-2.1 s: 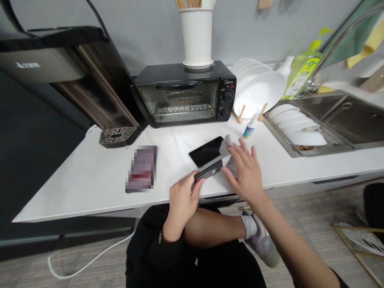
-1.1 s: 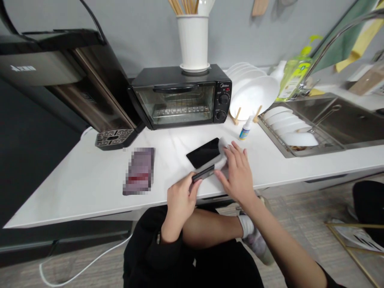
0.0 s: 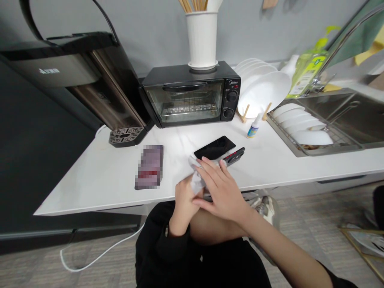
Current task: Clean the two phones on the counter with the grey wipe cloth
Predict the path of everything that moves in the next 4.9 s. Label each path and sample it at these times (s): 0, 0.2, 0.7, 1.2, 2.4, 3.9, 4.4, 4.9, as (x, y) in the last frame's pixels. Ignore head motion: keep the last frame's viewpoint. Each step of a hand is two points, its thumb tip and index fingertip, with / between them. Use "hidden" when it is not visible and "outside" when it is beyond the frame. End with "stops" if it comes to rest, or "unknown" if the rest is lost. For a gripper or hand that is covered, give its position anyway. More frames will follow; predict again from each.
grey wipe cloth: (197, 174) (233, 150) (231, 152) (231, 152) (195, 170) (195, 173) (201, 170) (195, 175)
right hand: (198, 194)/(200, 164) (221, 168)/(227, 145) (219, 169)/(224, 144) (219, 169)/(224, 144) (192, 202)/(193, 169) (192, 195)/(197, 165) (197, 190)/(203, 162) (191, 198)/(195, 168)

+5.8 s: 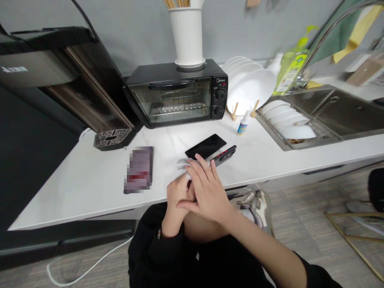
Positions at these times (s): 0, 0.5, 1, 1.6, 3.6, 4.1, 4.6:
grey wipe cloth: (187, 169) (184, 172) (183, 169) (228, 149) (209, 151) (202, 160) (215, 166)
right hand: (183, 195)/(191, 164) (183, 196)/(190, 165) (178, 199)/(185, 169) (233, 145)/(226, 160) (221, 166)/(212, 141) (209, 174)/(205, 144) (216, 175)/(209, 155)

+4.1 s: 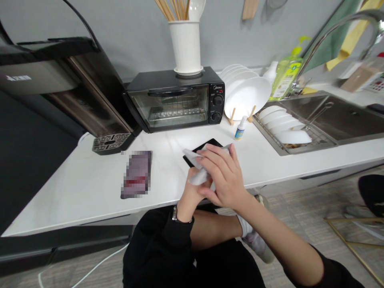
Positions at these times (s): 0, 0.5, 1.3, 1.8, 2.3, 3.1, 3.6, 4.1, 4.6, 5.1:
phone in a dark case: hidden hidden hidden (209, 164) hidden hidden hidden (213, 164) (227, 161) (223, 162)
grey wipe cloth: (198, 166) (210, 171) (198, 167) (215, 153) (203, 164) (207, 168) (200, 181) (223, 161) (220, 160) (200, 171)
left hand: (216, 168)/(216, 169) (213, 173)/(218, 172) (210, 169)/(213, 170) (213, 167)/(214, 171) (217, 168)/(217, 172) (212, 172)/(214, 176) (213, 172)/(215, 173) (216, 170)/(217, 157) (202, 179)/(207, 183) (205, 177)/(208, 181)
right hand: (205, 180)/(202, 150) (211, 180)/(205, 161) (196, 163)/(199, 161) (216, 155)/(205, 146) (205, 176)/(201, 149) (203, 161)/(206, 163) (204, 164)/(205, 165) (230, 147)/(231, 159) (203, 178)/(197, 170) (192, 190)/(191, 166)

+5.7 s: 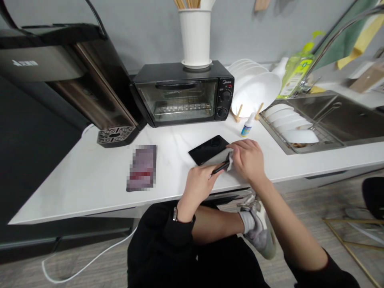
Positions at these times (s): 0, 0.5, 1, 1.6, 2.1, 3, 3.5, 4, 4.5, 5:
phone in a dark case: (225, 164) (225, 164) (218, 168) (229, 162) (226, 165) (238, 155) (236, 156) (235, 157) (233, 158) (217, 160)
grey wipe cloth: (230, 158) (228, 158) (221, 163) (235, 157) (230, 157) (211, 178) (222, 171) (234, 163) hidden hidden
left hand: (218, 171)/(222, 169) (219, 171)/(220, 175) (215, 172)/(217, 177) (220, 172)/(224, 170) (219, 172)/(221, 174) (210, 175)/(213, 179) unknown
right hand: (232, 149)/(224, 150) (231, 148)/(223, 151) (225, 152)/(219, 154) (235, 147)/(229, 152) (232, 146)/(224, 148) (210, 161)/(203, 155) (210, 160)/(204, 156) (207, 167)/(195, 151) (205, 166)/(201, 157) (217, 156)/(215, 155)

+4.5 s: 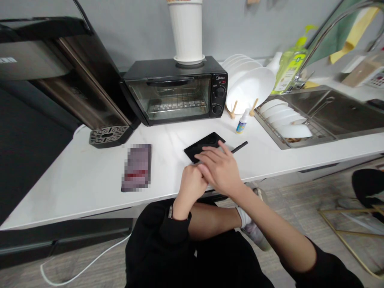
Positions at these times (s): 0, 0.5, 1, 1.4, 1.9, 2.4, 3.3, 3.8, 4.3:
phone in a dark case: (228, 154) (212, 157) (218, 156) (219, 154) (221, 155) (219, 155) (225, 152) stops
grey wipe cloth: hidden hidden hidden hidden hidden hidden (211, 166) (204, 160) (206, 164)
right hand: (200, 164)/(195, 155) (211, 154)/(210, 153) (216, 153)/(220, 148) (217, 157)/(221, 141) (218, 161)/(221, 141) (214, 163)/(218, 143) (193, 183)/(197, 154) (194, 187)/(195, 156) (198, 183)/(196, 158)

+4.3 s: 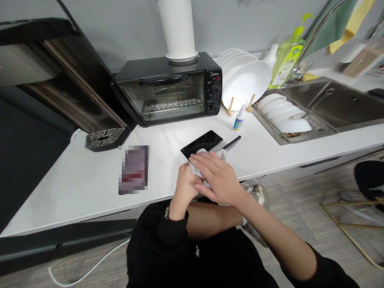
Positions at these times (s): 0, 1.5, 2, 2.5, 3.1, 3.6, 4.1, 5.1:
phone in a dark case: (221, 151) hidden (221, 150) (222, 148) (223, 147) (223, 149) (220, 149) (213, 161)
grey wipe cloth: (202, 164) (200, 156) (202, 156) (200, 157) (214, 152) (216, 152) (216, 150) (211, 149)
right hand: (194, 184)/(192, 157) (183, 190)/(186, 157) (185, 188)/(186, 160) (183, 187)/(185, 160) (192, 176)/(192, 155) (183, 184)/(185, 157) (182, 179)/(186, 163) (226, 148)/(208, 145)

